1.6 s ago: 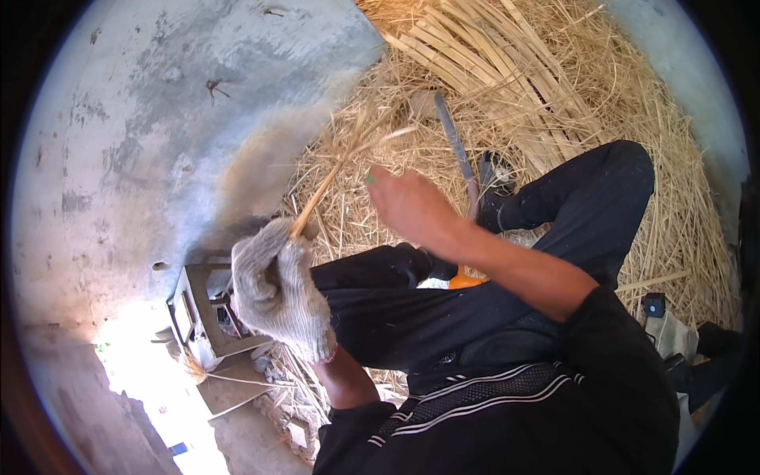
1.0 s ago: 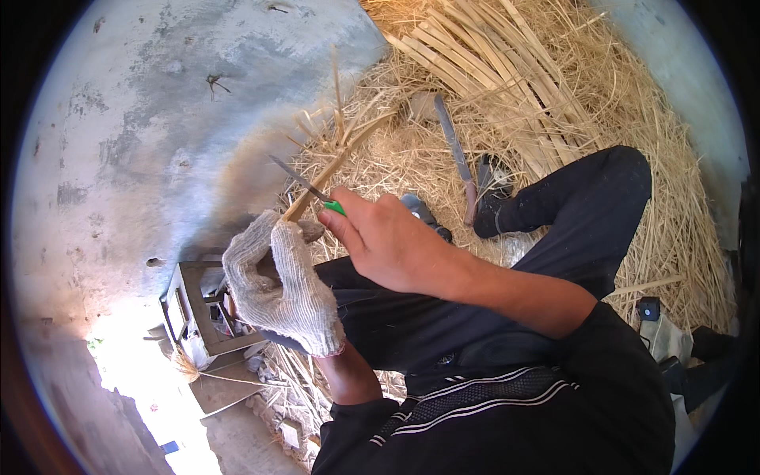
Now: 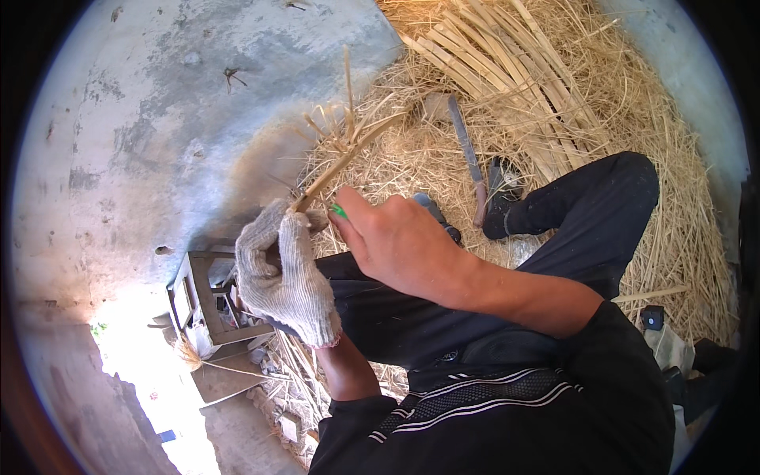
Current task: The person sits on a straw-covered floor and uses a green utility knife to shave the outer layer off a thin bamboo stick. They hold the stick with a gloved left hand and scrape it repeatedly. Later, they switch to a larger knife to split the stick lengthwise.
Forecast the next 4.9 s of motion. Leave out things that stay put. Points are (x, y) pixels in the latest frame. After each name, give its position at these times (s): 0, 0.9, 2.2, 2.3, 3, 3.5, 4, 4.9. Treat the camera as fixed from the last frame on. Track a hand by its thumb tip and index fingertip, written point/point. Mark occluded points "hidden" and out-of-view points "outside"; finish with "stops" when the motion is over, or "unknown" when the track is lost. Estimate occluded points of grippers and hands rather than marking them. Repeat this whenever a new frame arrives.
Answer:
thin bamboo strip: (344, 160) (341, 160) (362, 167) (377, 172) (405, 183) (398, 184) (395, 182) (388, 185)
green-handled utility knife: (336, 210) (334, 215) (367, 210) (416, 205) (443, 250) (432, 201) (435, 198) (422, 250)
left hand: (296, 221)/(283, 214) (294, 214)/(282, 213) (336, 231)/(323, 225) (379, 285)/(353, 249) (423, 324)/(424, 293) (419, 304)/(408, 277) (422, 291)/(408, 277) (409, 289)/(386, 282)
right hand: (340, 225)/(353, 210) (351, 230)/(363, 221) (366, 226)/(374, 215) (411, 215)/(413, 213) (435, 262)/(436, 255) (432, 210)/(440, 209) (430, 213)/(438, 216) (422, 263)/(424, 260)

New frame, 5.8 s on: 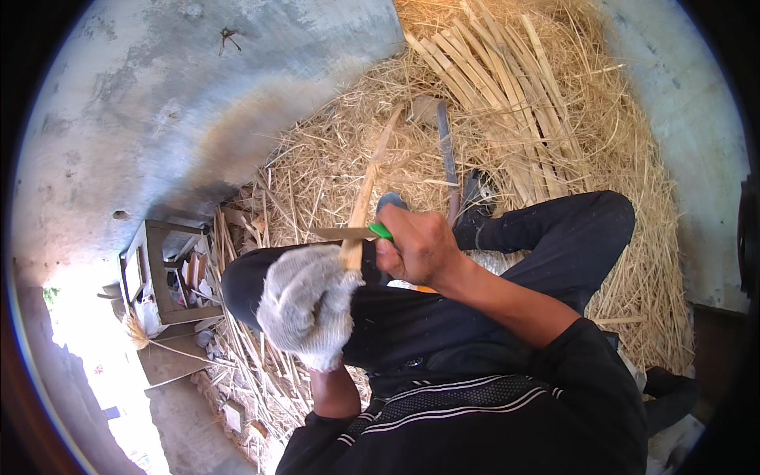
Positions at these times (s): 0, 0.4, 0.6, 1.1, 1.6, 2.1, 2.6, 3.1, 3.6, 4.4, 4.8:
thin bamboo strip: (372, 172) (327, 163) (344, 113) (326, 22) (348, 11) (311, 20) (297, 19) (298, 28) (317, 32) (309, 32) (311, 36)
green-handled utility knife: (376, 230) (383, 218) (424, 205) (445, 238) stops
large long-bladed knife: (449, 158) (449, 158) (449, 158) (447, 164) (462, 141) (512, 39) (413, 102) (403, 76) (408, 89) (395, 62) (389, 102)
left hand: (356, 266)/(335, 260) (279, 212)/(268, 205) (271, 138)/(260, 116) outside outside outside outside outside outside outside outside
right hand: (376, 237)/(387, 230) (384, 218)/(391, 215) (411, 198)/(422, 208) (447, 223)/(457, 220) (474, 177)/(472, 177) (516, 173)/(534, 128) (450, 192)/(450, 187) (471, 162)/(437, 186) (465, 154)/(431, 184) (457, 154)/(434, 178) (421, 165)/(422, 171)

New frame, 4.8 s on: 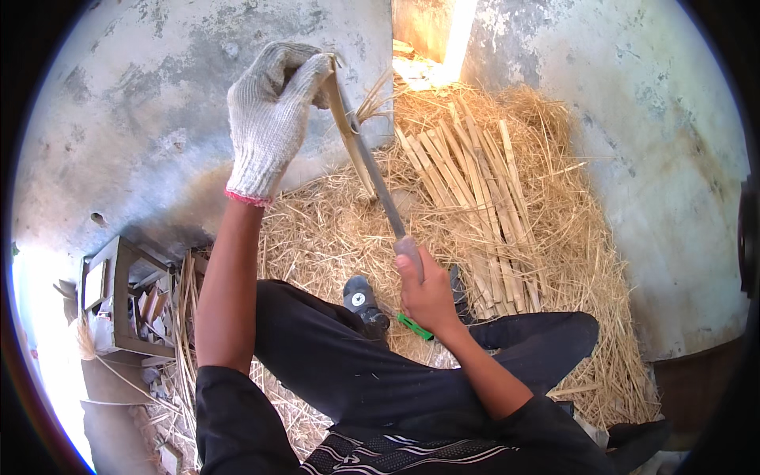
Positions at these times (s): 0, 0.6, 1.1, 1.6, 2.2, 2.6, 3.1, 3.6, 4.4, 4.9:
thin bamboo strip: (349, 134) (348, 134) (341, 135) (343, 121) (325, 123) (321, 126) (318, 133) (336, 138) (341, 139) (347, 156)
large long-bladed knife: (384, 196) (384, 195) (391, 157) (416, 223) (373, 191) (385, 195) (375, 206) (388, 170) (388, 192) (392, 214)
left hand: (321, 61)/(321, 59) (314, 58)/(314, 57) (298, 56)/(300, 53) (307, 49)/(308, 44) (282, 56)/(282, 43) (282, 53)/(285, 45) (275, 57)/(282, 57) (296, 55)/(301, 54) (318, 66)/(320, 56) (307, 60)/(310, 68)
right hand: (404, 252)/(402, 258) (396, 254)/(406, 249) (412, 253)/(411, 250) (431, 262)/(429, 277) (396, 266)/(403, 253) (403, 285)/(408, 282) (392, 259)/(395, 244) (399, 259)/(406, 251) (394, 262)/(404, 261) (403, 249)/(408, 242)

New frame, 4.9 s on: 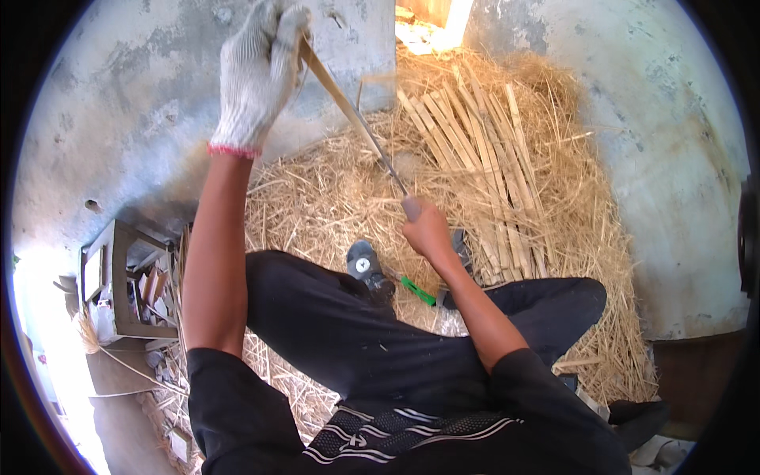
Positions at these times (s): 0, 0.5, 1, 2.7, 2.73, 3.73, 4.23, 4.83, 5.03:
thin bamboo strip: (350, 112) (393, 50) (418, 51) (386, 77) (383, 77) (415, 74) (392, 78) (389, 90) (389, 66)
large long-bladed knife: (394, 177) (441, 137) (447, 144) (410, 131) (405, 130) (437, 166) (426, 188) (411, 177) (423, 187)
right hand: (407, 214)/(412, 206) (436, 219)/(452, 225) (455, 217)/(457, 228) (402, 200)/(415, 209) (402, 203)/(413, 209) (437, 208)/(447, 215) (427, 230)/(433, 227) (415, 208)/(422, 215) (423, 221)/(430, 228)

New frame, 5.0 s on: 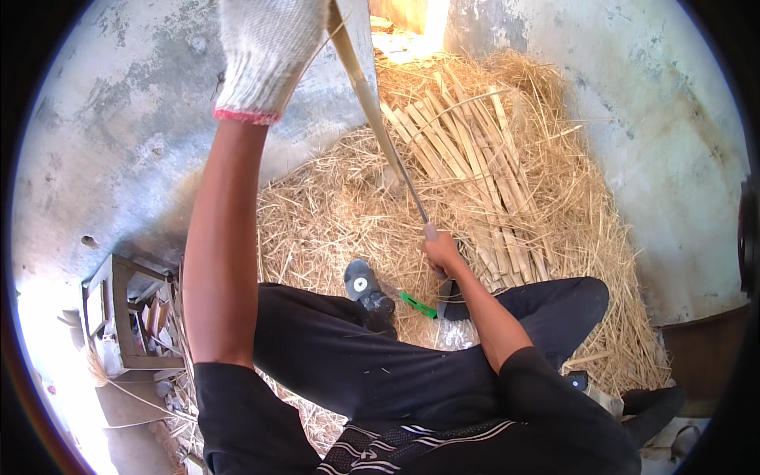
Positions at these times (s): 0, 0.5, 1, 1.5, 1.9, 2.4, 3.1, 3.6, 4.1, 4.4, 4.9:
thin bamboo strip: (362, 89) (360, 92) (348, 83) (356, 86) (351, 100) (353, 86) (344, 98) (338, 106) (328, 94) (330, 91) (336, 77)
large long-bladed knife: (417, 199) (413, 186) (412, 176) (421, 188) (420, 141) (424, 206) (396, 176) (349, 153) (373, 152) (349, 125) (354, 118)
left hand: outside outside outside outside outside outside outside outside/(193, 17) outside outside outside
right hand: (420, 234)/(427, 240) (413, 227)/(420, 227) (416, 221)/(427, 225) (423, 239)/(429, 236) (409, 207)/(416, 212) (415, 249)/(421, 246) (397, 234)/(402, 238) (361, 214)/(362, 203) (364, 214)/(377, 221) (348, 203)/(360, 206) (360, 179)/(364, 220)

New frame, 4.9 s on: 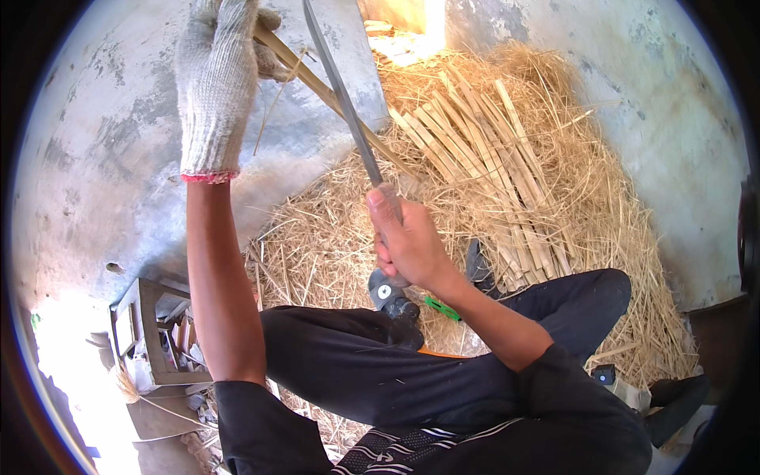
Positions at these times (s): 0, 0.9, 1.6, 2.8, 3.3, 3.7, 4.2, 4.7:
thin bamboo strip: (332, 101) (335, 79) (334, 88) (392, 110) (382, 109) (376, 106) (354, 111) (358, 125)
large long-bladed knife: (359, 137) (378, 121) (383, 125) (418, 176) (414, 189) (435, 219) (435, 214) (436, 233)
left hand: outside (244, 0)/outside (264, 7)/(277, 4) (311, 4)/(318, 10) outside outside (248, 5)/(250, 7) outside
right hand: (369, 197)/(379, 235) (405, 178)/(402, 227) (412, 196)/(411, 247) (424, 231)/(426, 254) (423, 237)/(424, 255) (440, 250)/(445, 281) (432, 251)/(438, 251) (439, 289)/(438, 282)

